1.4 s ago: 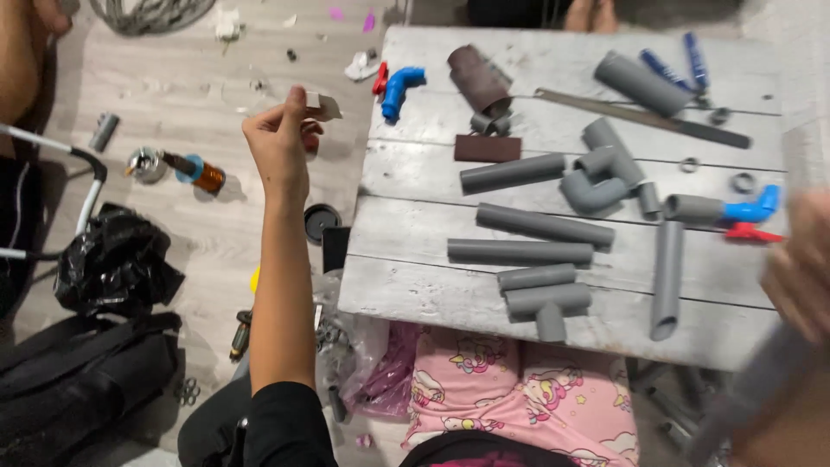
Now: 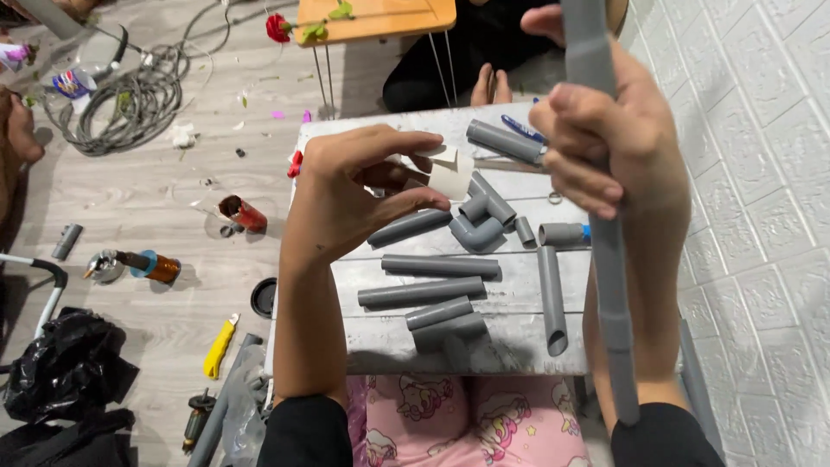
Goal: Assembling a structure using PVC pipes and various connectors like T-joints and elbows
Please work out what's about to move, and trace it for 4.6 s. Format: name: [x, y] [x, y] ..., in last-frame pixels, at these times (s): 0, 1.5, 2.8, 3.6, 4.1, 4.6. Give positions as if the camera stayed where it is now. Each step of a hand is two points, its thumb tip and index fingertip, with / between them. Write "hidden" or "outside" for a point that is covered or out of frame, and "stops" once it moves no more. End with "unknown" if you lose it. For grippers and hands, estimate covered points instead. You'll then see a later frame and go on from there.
long gray PVC pipe assembly with T-joints: [606, 233] [492, 251] [452, 267] stops
small white cardboard piece: [449, 175] [308, 175] [442, 164] [461, 174] [503, 160] [457, 229]
left hand: [446, 208]/[438, 149] [286, 170]/[262, 145] [459, 192]/[438, 137] [429, 179]/[416, 127] [293, 123]/[284, 103] [274, 170]/[248, 113]
right hand: [557, 99]/[526, 14] [640, 326]/[585, 283] [456, 173]/[456, 154] [489, 172]/[497, 167] [528, 154]/[541, 135] [473, 206]/[464, 199]

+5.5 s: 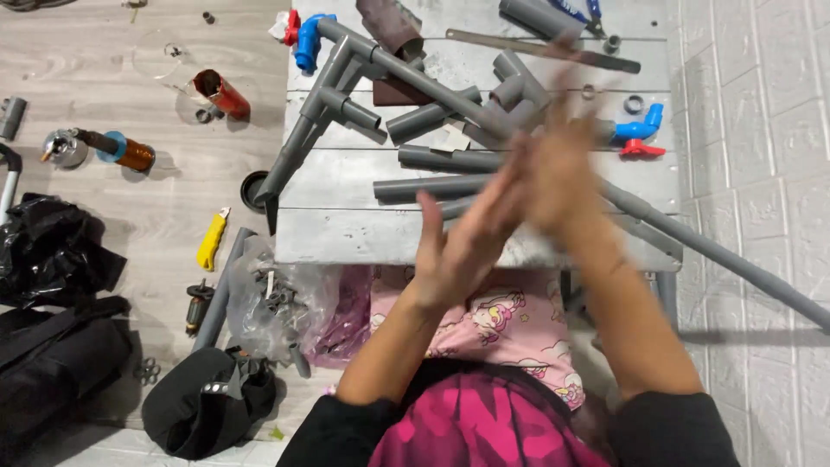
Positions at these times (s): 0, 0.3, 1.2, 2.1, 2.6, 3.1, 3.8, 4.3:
long gray PVC pipe assembly with T-joints: [482, 117] [482, 117] [482, 117] [490, 117] [453, 88] [543, 70] [510, 37] [520, 69]
small white cardboard piece: [454, 136] [454, 136] [454, 136] [470, 113] [480, 99] outside outside outside
left hand: [422, 184]/[521, 132] [385, 184]/[496, 156] [250, 236]/[280, 197] [314, 115]/[304, 93] [321, 65]/[307, 71] outside outside outside
right hand: [479, 229]/[501, 114] [483, 205]/[496, 127] [529, 195]/[560, 163] [443, 148]/[450, 140] [492, 80]/[471, 95] [502, 0]/outside outside outside

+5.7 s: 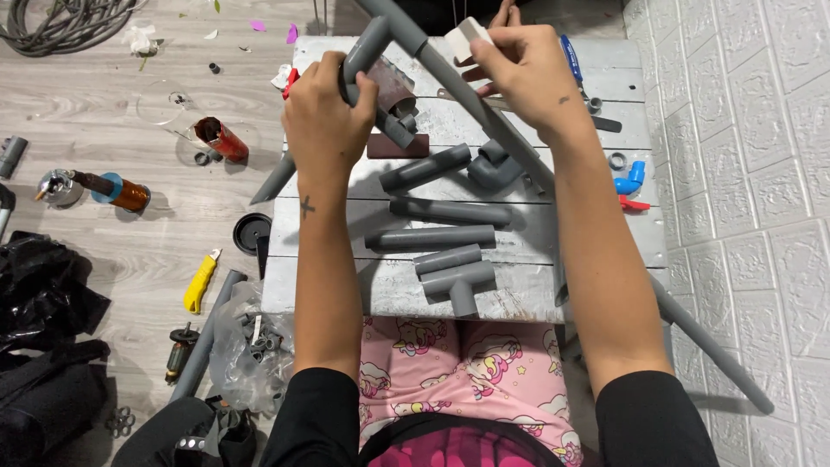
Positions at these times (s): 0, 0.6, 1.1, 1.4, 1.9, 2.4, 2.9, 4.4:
long gray PVC pipe assembly with T-joints: [506, 139] [470, 204] [479, 203] [466, 192] stops
small white cardboard piece: [467, 42] [450, 146] [434, 139] [429, 130] [422, 116] [406, 118] [412, 136] [399, 133]
left hand: [361, 77]/[348, 74] [334, 153]/[321, 153] [354, 114]/[347, 99] [421, 109]/[412, 99] [408, 116]/[403, 106] [397, 121]/[395, 120] [395, 142]/[390, 134] [372, 134]/[372, 113]
right hand: [473, 50]/[464, 55] [449, 158]/[433, 131] [431, 147]/[411, 129] [424, 112]/[440, 122] [440, 104]/[438, 104] [438, 108]/[436, 109] [424, 125]/[426, 128] [396, 146]/[396, 143]

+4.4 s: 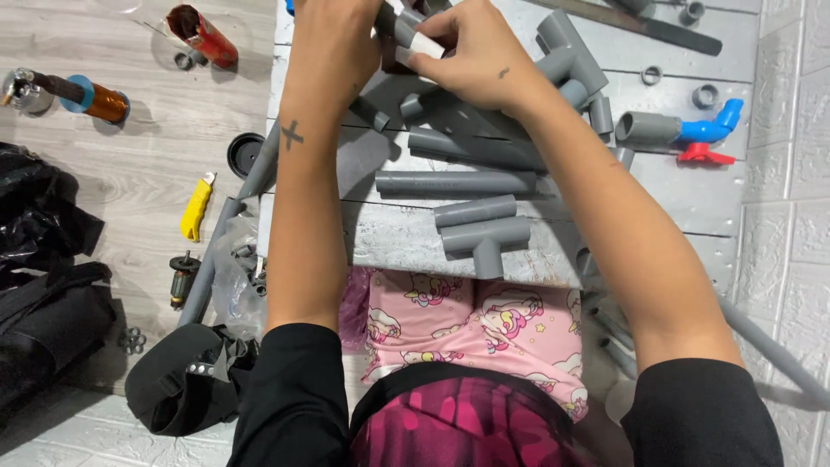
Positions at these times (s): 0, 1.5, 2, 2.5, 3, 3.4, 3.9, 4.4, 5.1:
long gray PVC pipe assembly with T-joints: [506, 130] [502, 110] [508, 119] [508, 131] [506, 117] [503, 90] [539, 130] [544, 133] [552, 155]
small white cardboard piece: [421, 43] [412, 28] [418, 25] [412, 28] [405, 18] [434, 37] [470, 60] [671, 210] [621, 287]
left hand: [384, 39]/[384, 7] [389, 30]/outside [396, 38]/outside [359, 5]/outside [353, 3]/outside outside [359, 7]/outside [369, 12]/outside [321, 14]/outside
right hand: [418, 63]/[418, 57] [418, 42]/[417, 64] [416, 45]/[421, 42] [415, 40]/[438, 42] [407, 31]/[421, 32] [386, 17]/[415, 38] [464, 79]/[481, 83] [691, 210]/[685, 185] [618, 304]/[630, 283]

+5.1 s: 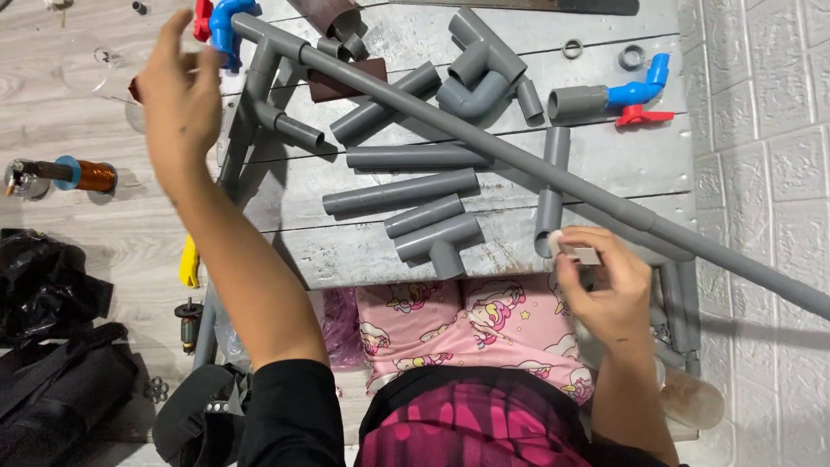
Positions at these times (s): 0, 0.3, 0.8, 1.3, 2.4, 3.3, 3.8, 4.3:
long gray PVC pipe assembly with T-joints: [473, 136] [473, 136] [473, 136] [436, 119] [450, 119] [348, 174] [67, 424] hidden
small white cardboard piece: [560, 244] [514, 241] [355, 160] [277, 136] [268, 102] [634, 284] hidden hidden
left hand: [211, 54]/[186, 12] [229, 99]/[226, 104] [147, 88]/[175, 112] [181, 87]/[188, 112] [214, 78]/[214, 93] [79, 135]/[99, 153] unknown
right hand: [563, 261]/[566, 237] [529, 248]/[502, 237] [358, 194]/[350, 187] [283, 136]/[282, 121] [280, 110]/[266, 87] [616, 306]/[628, 279] [235, 423]/[224, 401] [305, 353]/[311, 336]

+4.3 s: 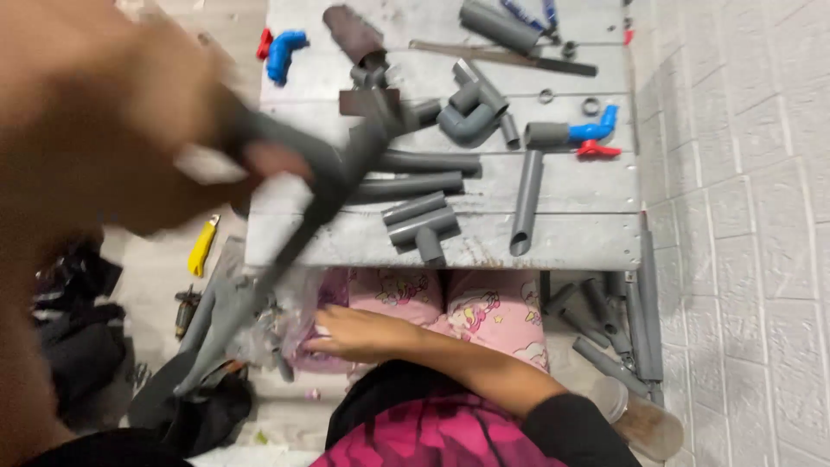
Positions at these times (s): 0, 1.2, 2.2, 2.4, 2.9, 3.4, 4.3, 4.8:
long gray PVC pipe assembly with T-joints: hidden [141, 199] [84, 126] [207, 111] [354, 214] [375, 214] [381, 230] [381, 230]
small white cardboard piece: hidden hidden hidden hidden hidden [526, 308] [495, 283] [498, 282]
right hand: [313, 340]/[319, 330] [169, 246]/[187, 247] [111, 144]/[144, 123] [182, 126]/[208, 123] [441, 192]/[456, 213] [535, 309]/[502, 261] [497, 274]/[497, 270] [495, 281]/[497, 273]

